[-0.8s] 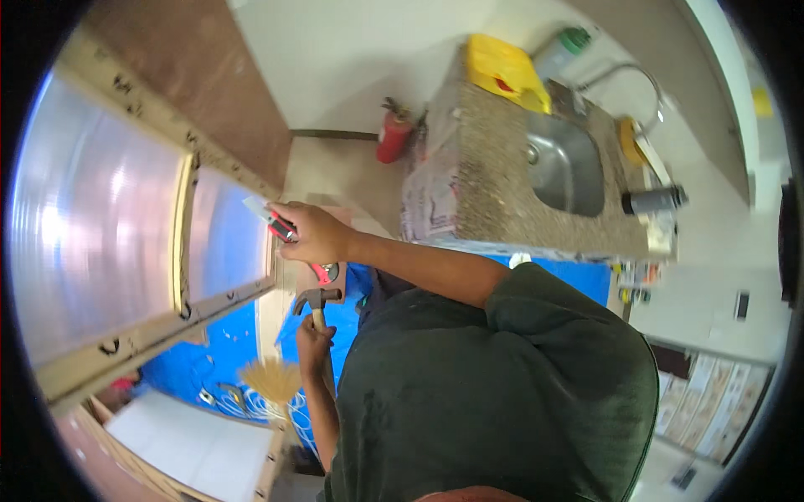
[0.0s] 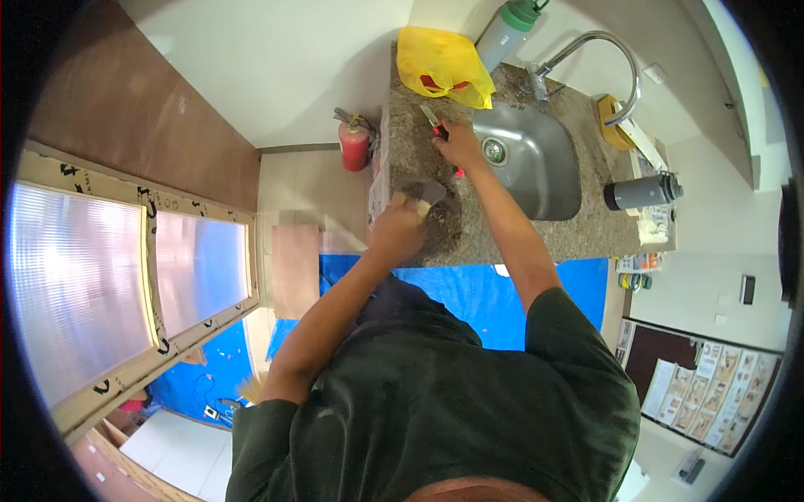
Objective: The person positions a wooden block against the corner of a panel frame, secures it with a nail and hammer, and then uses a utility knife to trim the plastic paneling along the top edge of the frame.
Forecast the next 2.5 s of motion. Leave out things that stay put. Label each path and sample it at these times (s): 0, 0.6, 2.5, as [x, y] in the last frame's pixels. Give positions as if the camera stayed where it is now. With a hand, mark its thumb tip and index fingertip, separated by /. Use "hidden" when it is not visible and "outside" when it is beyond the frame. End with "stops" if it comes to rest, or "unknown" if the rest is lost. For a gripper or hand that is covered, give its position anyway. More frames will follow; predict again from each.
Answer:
claw hammer with wooden handle: [422, 207] [456, 202] hidden
left hand: [415, 229]/[415, 212] [453, 230]/[456, 214] unknown
right hand: [437, 141]/[443, 122] [440, 134]/[440, 122] [103, 383]/[108, 380]

